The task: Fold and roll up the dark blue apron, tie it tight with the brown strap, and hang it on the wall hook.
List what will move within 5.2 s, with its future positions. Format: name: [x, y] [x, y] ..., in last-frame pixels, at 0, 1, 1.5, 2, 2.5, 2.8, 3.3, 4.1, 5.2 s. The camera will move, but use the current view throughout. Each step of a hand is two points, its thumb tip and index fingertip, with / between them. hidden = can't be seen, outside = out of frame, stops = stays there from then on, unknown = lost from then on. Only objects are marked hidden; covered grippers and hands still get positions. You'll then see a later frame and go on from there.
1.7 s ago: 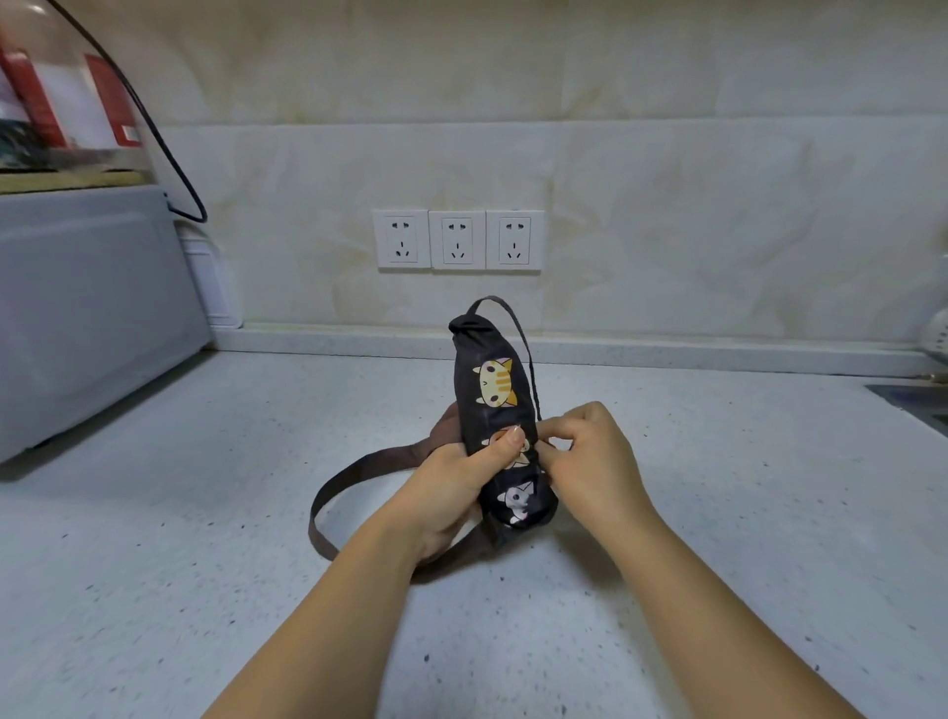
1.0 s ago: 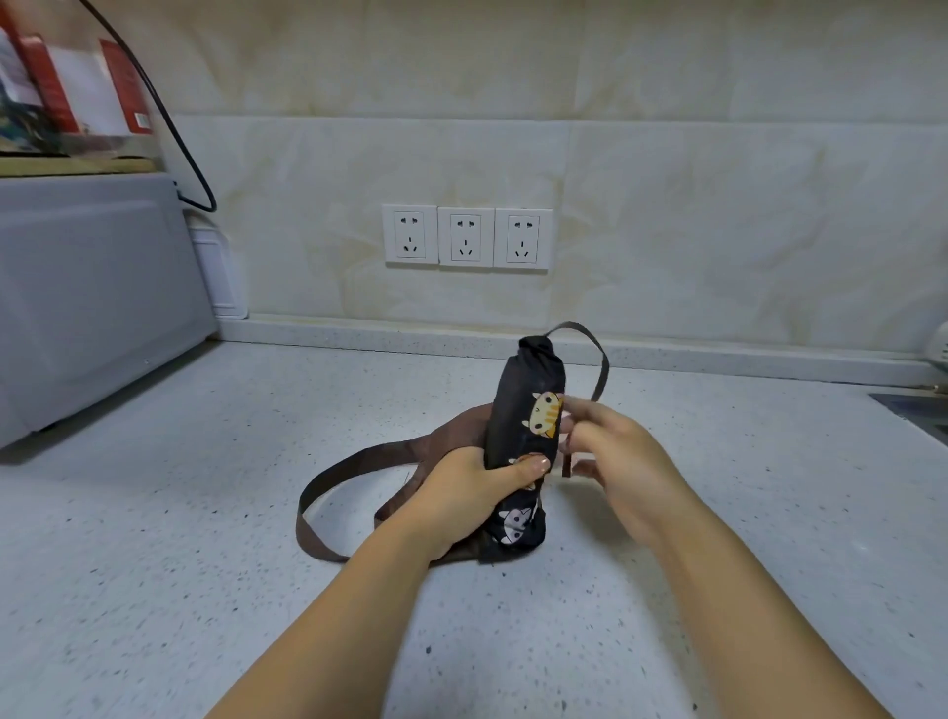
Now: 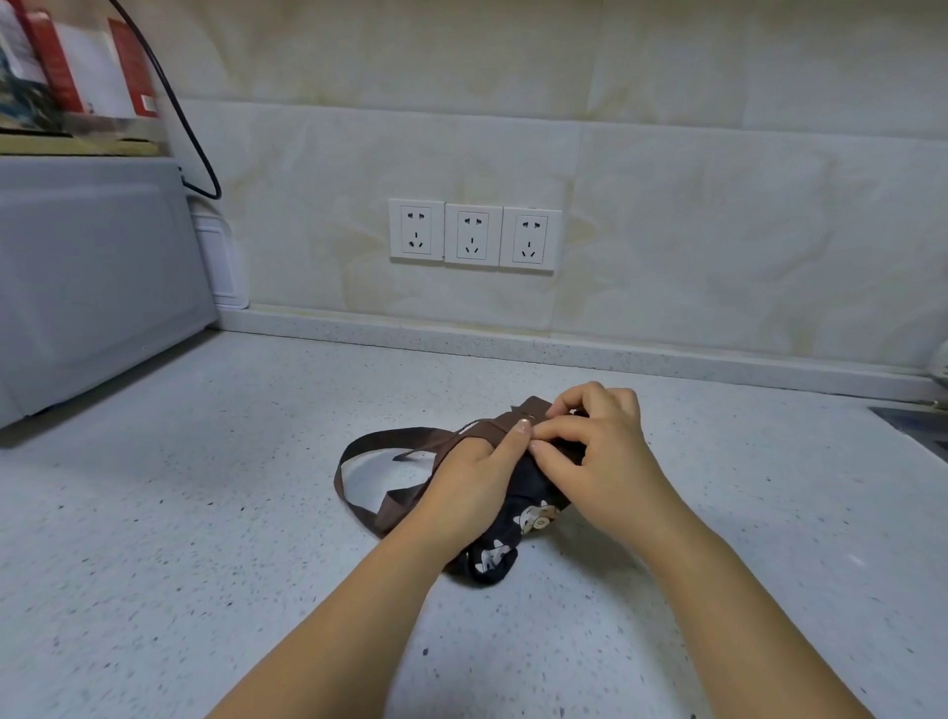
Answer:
rolled dark blue apron with cat print and brown straps: [529, 494] [537, 496] [522, 494] [507, 469] [531, 470] [540, 475] [530, 488] [512, 490] [536, 511]
left hand: [529, 418]/[505, 492] [542, 437]/[538, 479] [516, 433]/[507, 474] [475, 434]/[459, 430] [498, 445]/[503, 457] [508, 447]/[496, 437] [521, 442]/[517, 424] [523, 431]/[523, 427] [553, 469]/[549, 457]
right hand: [529, 441]/[517, 441] [556, 420]/[532, 428] [561, 458]/[568, 474] [516, 475]/[524, 475] [533, 438]/[547, 469] [542, 437]/[570, 491] [520, 454]/[574, 484] [548, 472]/[526, 450] [534, 456]/[533, 452]

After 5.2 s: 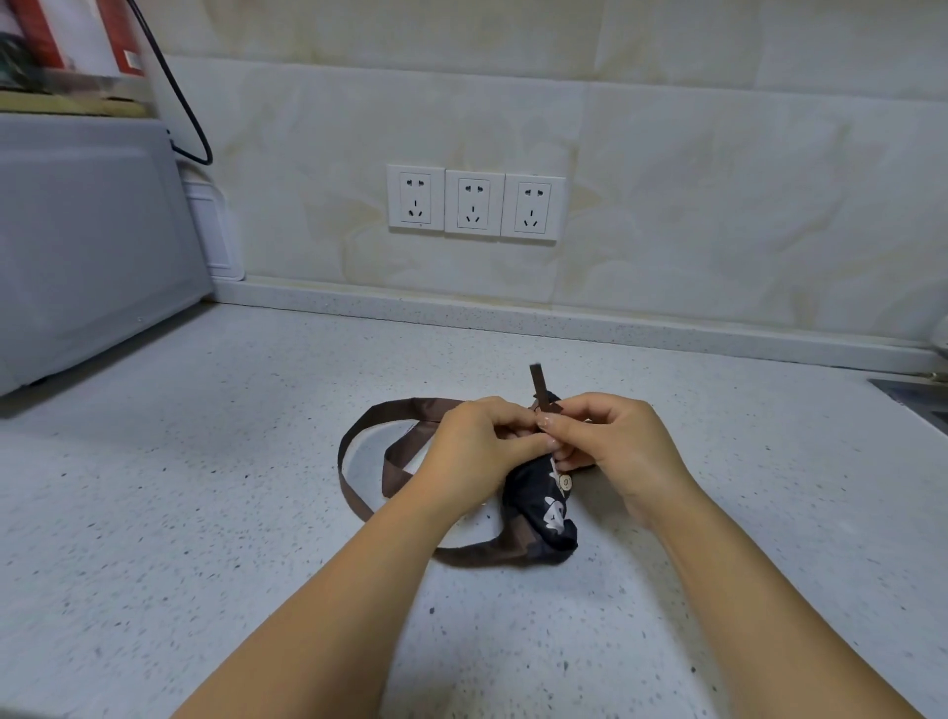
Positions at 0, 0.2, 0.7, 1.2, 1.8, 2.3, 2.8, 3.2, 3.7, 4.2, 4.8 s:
rolled dark blue apron with cat print and brown straps: [539, 477] [540, 481] [529, 470] [535, 481] [529, 472] [524, 472] [524, 473] [528, 456] [535, 458] [539, 450] [529, 470]
left hand: [556, 437]/[553, 424] [551, 426]/[556, 429] [524, 410]/[538, 413] [549, 421]/[545, 453] [540, 436]/[545, 423] [529, 427]/[535, 420] [533, 428]/[531, 423] [500, 414]/[494, 420] [519, 420]/[517, 435] [510, 409]/[507, 429] [534, 423]/[528, 421]
right hand: [537, 423]/[537, 419] [536, 421]/[541, 420] [542, 431]/[546, 392] [535, 437]/[533, 410] [545, 432]/[551, 441] [550, 422]/[526, 424] [548, 421]/[540, 439] [573, 431]/[583, 458] [559, 415]/[579, 468] [566, 422]/[594, 463] [550, 417]/[561, 446]

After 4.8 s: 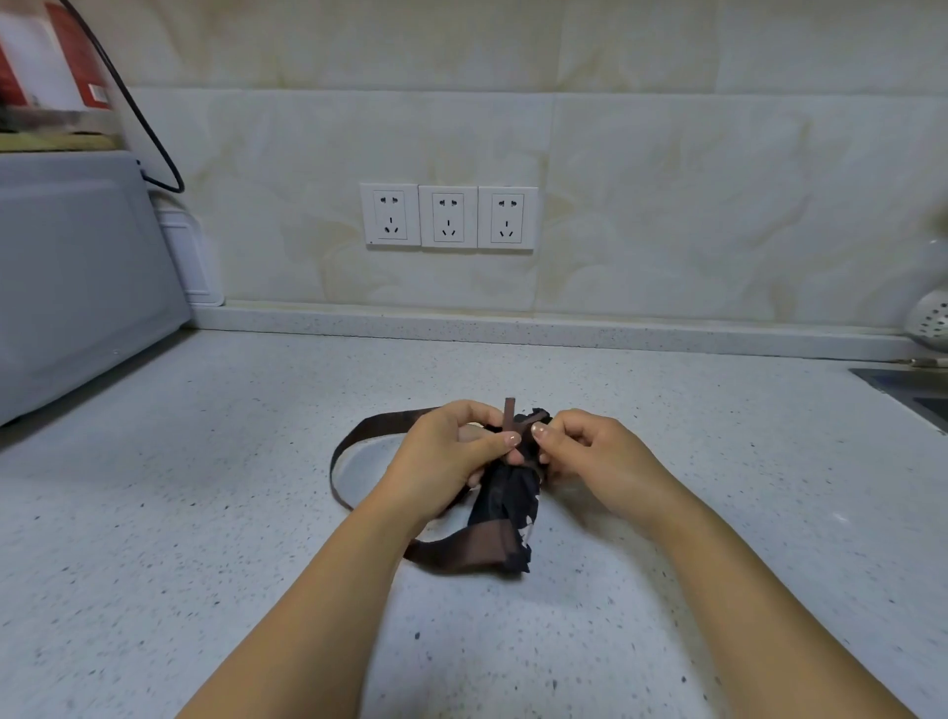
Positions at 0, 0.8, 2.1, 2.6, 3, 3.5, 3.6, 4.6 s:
rolled dark blue apron with cat print and brown straps: [512, 483] [514, 491] [501, 491] [499, 484] [498, 483] [507, 482] [513, 477] [567, 401]
left hand: [515, 435]/[509, 433] [522, 435]/[531, 452] [485, 437]/[503, 427] [504, 438]/[500, 443] [493, 441]/[486, 454] [488, 439]/[487, 453] [473, 415]/[478, 422] [437, 391]/[455, 397]
right hand: [530, 429]/[542, 458] [536, 422]/[517, 416] [533, 437]/[498, 426] [523, 448]/[509, 447] [525, 451]/[507, 443] [512, 442]/[500, 450] [529, 429]/[513, 434] [588, 425]/[578, 345]

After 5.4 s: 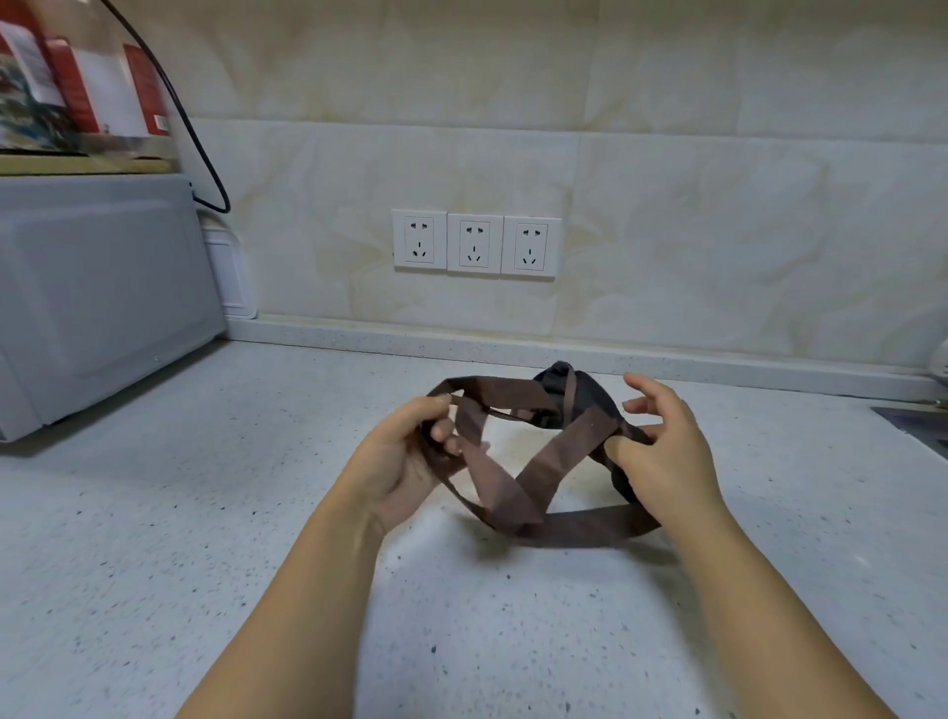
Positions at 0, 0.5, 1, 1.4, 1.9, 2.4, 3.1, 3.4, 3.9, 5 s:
rolled dark blue apron with cat print and brown straps: [595, 427] [570, 462] [575, 484] [420, 693] [538, 612] outside [335, 577] [345, 420] [313, 260] hidden
left hand: [457, 401]/[454, 413] [467, 410]/[480, 367] [472, 344]/[482, 348] [537, 279]/[546, 327] [495, 341]/[469, 234] [416, 384]/[453, 322] [263, 245]/[243, 259] [295, 225]/[289, 247] [241, 127]/[242, 139] unknown
right hand: [607, 435]/[621, 373] [576, 454]/[590, 368] [568, 399]/[569, 364] [535, 307]/[499, 365] [535, 284]/[490, 234] [489, 279]/[418, 281] [345, 239]/[335, 235] [319, 203]/[327, 214] [260, 74]/[272, 99] unknown

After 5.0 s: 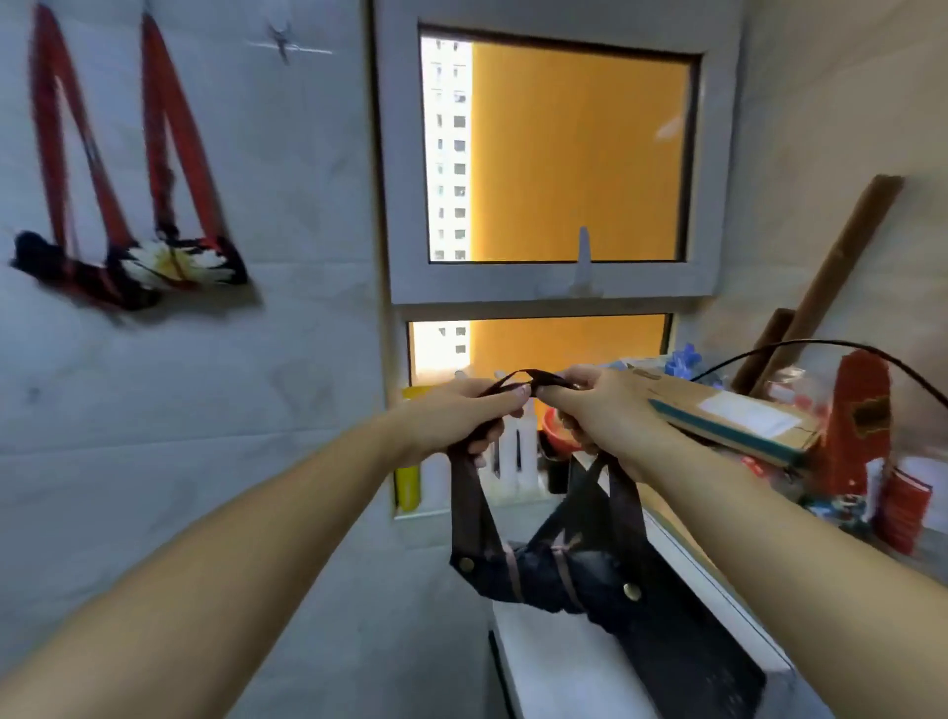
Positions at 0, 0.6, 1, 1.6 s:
rolled dark blue apron with cat print and brown straps: [545, 578] [292, 420] [286, 313] [299, 196]
left hand: [529, 385]/[519, 418] [262, 283]/[276, 281] [244, 190]/[251, 199] [240, 44]/[231, 20]
right hand: [538, 381]/[538, 390] [307, 290]/[298, 278] [291, 185]/[286, 181] [294, 46]/[281, 31]

